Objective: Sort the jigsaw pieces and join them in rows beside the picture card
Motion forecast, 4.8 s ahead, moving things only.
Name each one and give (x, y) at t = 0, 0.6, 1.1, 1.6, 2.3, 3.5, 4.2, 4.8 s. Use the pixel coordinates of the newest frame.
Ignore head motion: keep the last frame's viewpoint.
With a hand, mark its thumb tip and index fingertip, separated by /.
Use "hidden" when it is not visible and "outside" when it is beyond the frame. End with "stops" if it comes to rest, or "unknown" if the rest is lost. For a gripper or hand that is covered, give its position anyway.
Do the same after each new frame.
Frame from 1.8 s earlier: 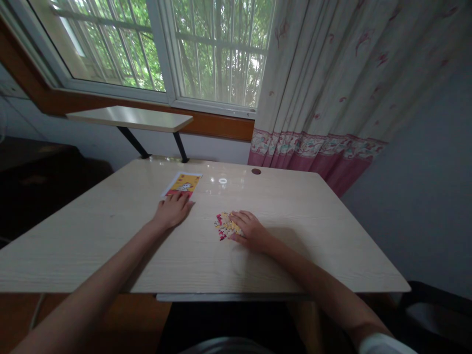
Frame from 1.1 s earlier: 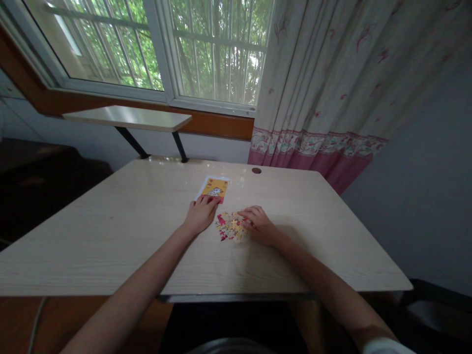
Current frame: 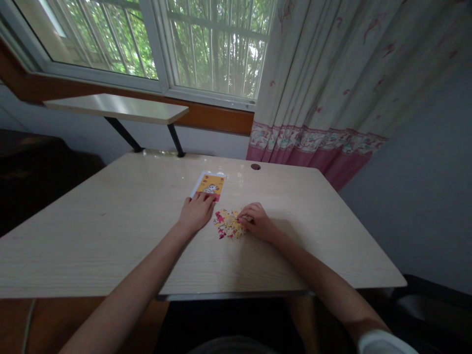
red jigsaw piece: hidden (244, 206) (239, 203) (244, 207) (257, 199) (243, 190) (228, 191) (227, 192)
left hand: (215, 203)/(216, 197) (242, 207)/(243, 208) (240, 204)/(238, 200) (243, 207)/(239, 209) (216, 199)/(218, 197) (220, 199)/(219, 201) stops
right hand: (240, 220)/(239, 219) (249, 205)/(246, 207) (241, 217)/(241, 213) (247, 209)/(246, 208) (262, 200)/(261, 200) (246, 189)/(246, 189) (229, 189)/(230, 189) (229, 189)/(230, 189)

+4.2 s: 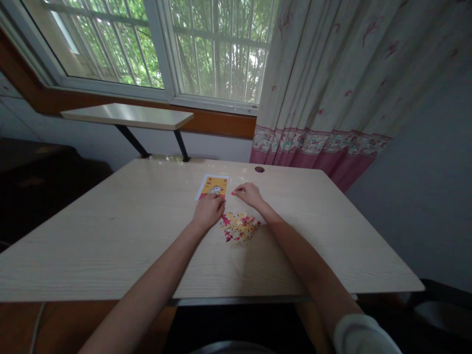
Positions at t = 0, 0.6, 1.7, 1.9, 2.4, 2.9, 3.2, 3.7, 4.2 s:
red jigsaw piece: hidden hidden hidden hidden (247, 219) (249, 212) (250, 213) (265, 198) (243, 177)
left hand: (224, 204)/(225, 203) (225, 203)/(225, 202) (227, 204)/(229, 205) (236, 212)/(239, 212) (246, 222)/(247, 219) (246, 216)/(247, 212) (245, 215)/(247, 213) (243, 216)/(243, 216) (242, 215)/(242, 216)
right hand: (234, 192)/(235, 192) (234, 192)/(234, 191) (240, 189)/(238, 188) (247, 201)/(243, 201) (248, 222)/(247, 217) (252, 213)/(252, 212) (250, 215)/(250, 214) (269, 199)/(267, 199) (244, 178)/(245, 179)

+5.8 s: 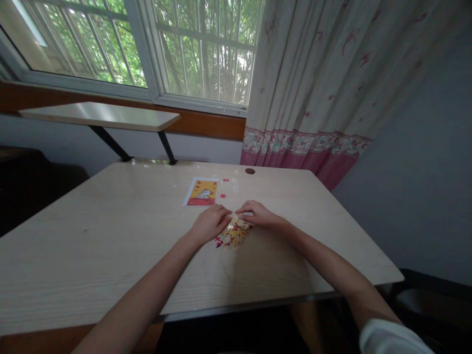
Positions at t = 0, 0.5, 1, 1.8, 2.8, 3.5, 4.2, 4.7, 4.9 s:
white and black jigsaw piece: hidden (237, 215) (236, 214) (245, 201) (235, 180) stops
left hand: (230, 218)/(233, 216) (233, 216)/(236, 217) (232, 215)/(233, 216) (233, 219)/(233, 220) (232, 217)/(232, 219) (230, 216)/(232, 218) (238, 219)/(240, 223) stops
right hand: (240, 218)/(236, 216) (242, 215)/(240, 215) (240, 215)/(239, 215) (249, 202)/(249, 202) (236, 180)/(237, 180) (244, 219)/(240, 213) (242, 219)/(241, 218) stops

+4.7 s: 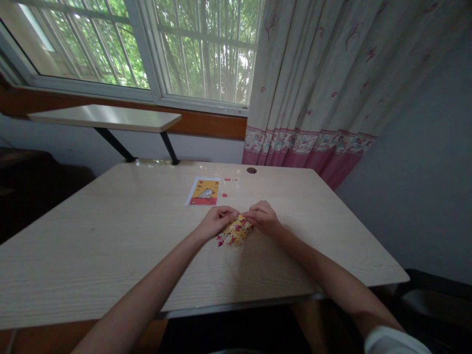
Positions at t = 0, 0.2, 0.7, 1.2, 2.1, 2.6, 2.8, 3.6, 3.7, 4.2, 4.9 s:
yellow jigsaw piece: (241, 215) (240, 219) (240, 214) (252, 202) (225, 200) stops
left hand: (239, 215)/(239, 217) (239, 218)/(239, 220) (236, 214)/(234, 217) (235, 215)/(236, 218) (222, 218)/(223, 221) (222, 218)/(223, 221) (222, 218)/(224, 221) (231, 220)/(234, 222) (232, 219)/(235, 221) stops
right hand: (245, 217)/(242, 217) (244, 219)/(241, 219) (244, 217)/(243, 215) (255, 203)/(255, 203) (227, 199)/(227, 199) (228, 199)/(227, 199) (233, 205)/(230, 206) (242, 218)/(242, 217) (241, 216)/(242, 216) (245, 222)/(240, 221) (235, 225)/(237, 213)

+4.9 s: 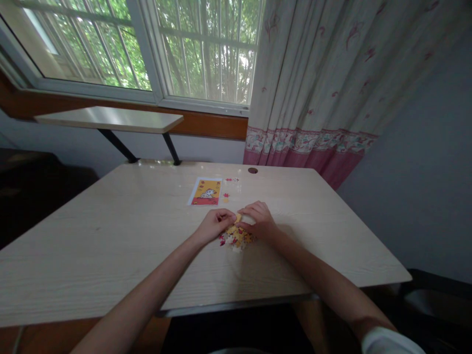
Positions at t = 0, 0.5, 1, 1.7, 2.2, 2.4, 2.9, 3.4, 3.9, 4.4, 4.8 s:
yellow jigsaw piece: (238, 216) (237, 215) (248, 205) (234, 200) stops
white patterned jigsaw piece: hidden hidden hidden hidden hidden hidden (235, 222) (235, 218) (243, 210) (249, 205) (249, 205)
left hand: (237, 219)/(236, 221) (233, 213)/(234, 216) (228, 218)/(230, 220) (227, 218)/(230, 219) (228, 218)/(229, 219) (227, 218)/(230, 220) (231, 223)/(234, 223) (234, 219)/(234, 219) (231, 215)/(234, 215) (229, 218)/(231, 219) (228, 219)/(232, 219)
right hand: (237, 224)/(239, 213) (243, 216)/(242, 215) (252, 205)/(250, 204) (239, 200)/(238, 198) (239, 198)/(237, 196) (241, 206)/(238, 205) (239, 225)/(238, 222) (239, 220)/(239, 218) (247, 211)/(247, 211) (253, 205)/(252, 205) (253, 205)/(252, 206)

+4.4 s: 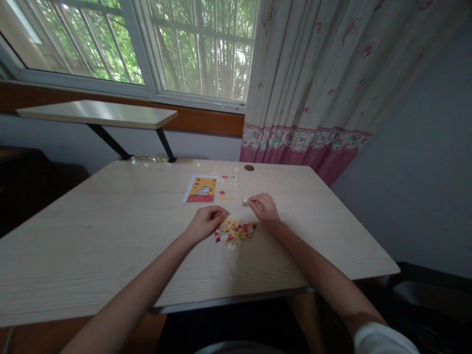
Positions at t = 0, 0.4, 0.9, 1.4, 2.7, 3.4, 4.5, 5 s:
white patterned jigsaw piece: (245, 202) (245, 201) (241, 193) (225, 180) stops
yellow jigsaw piece with dark marks: hidden hidden hidden hidden hidden (234, 216) (248, 199) (245, 196)
right hand: (249, 202)/(248, 202) (248, 202)/(248, 203) (244, 193)/(244, 193) (227, 181)/(227, 181) (239, 223)/(237, 220) (238, 222)/(233, 223) (253, 201)/(253, 202) (249, 198)/(249, 198)

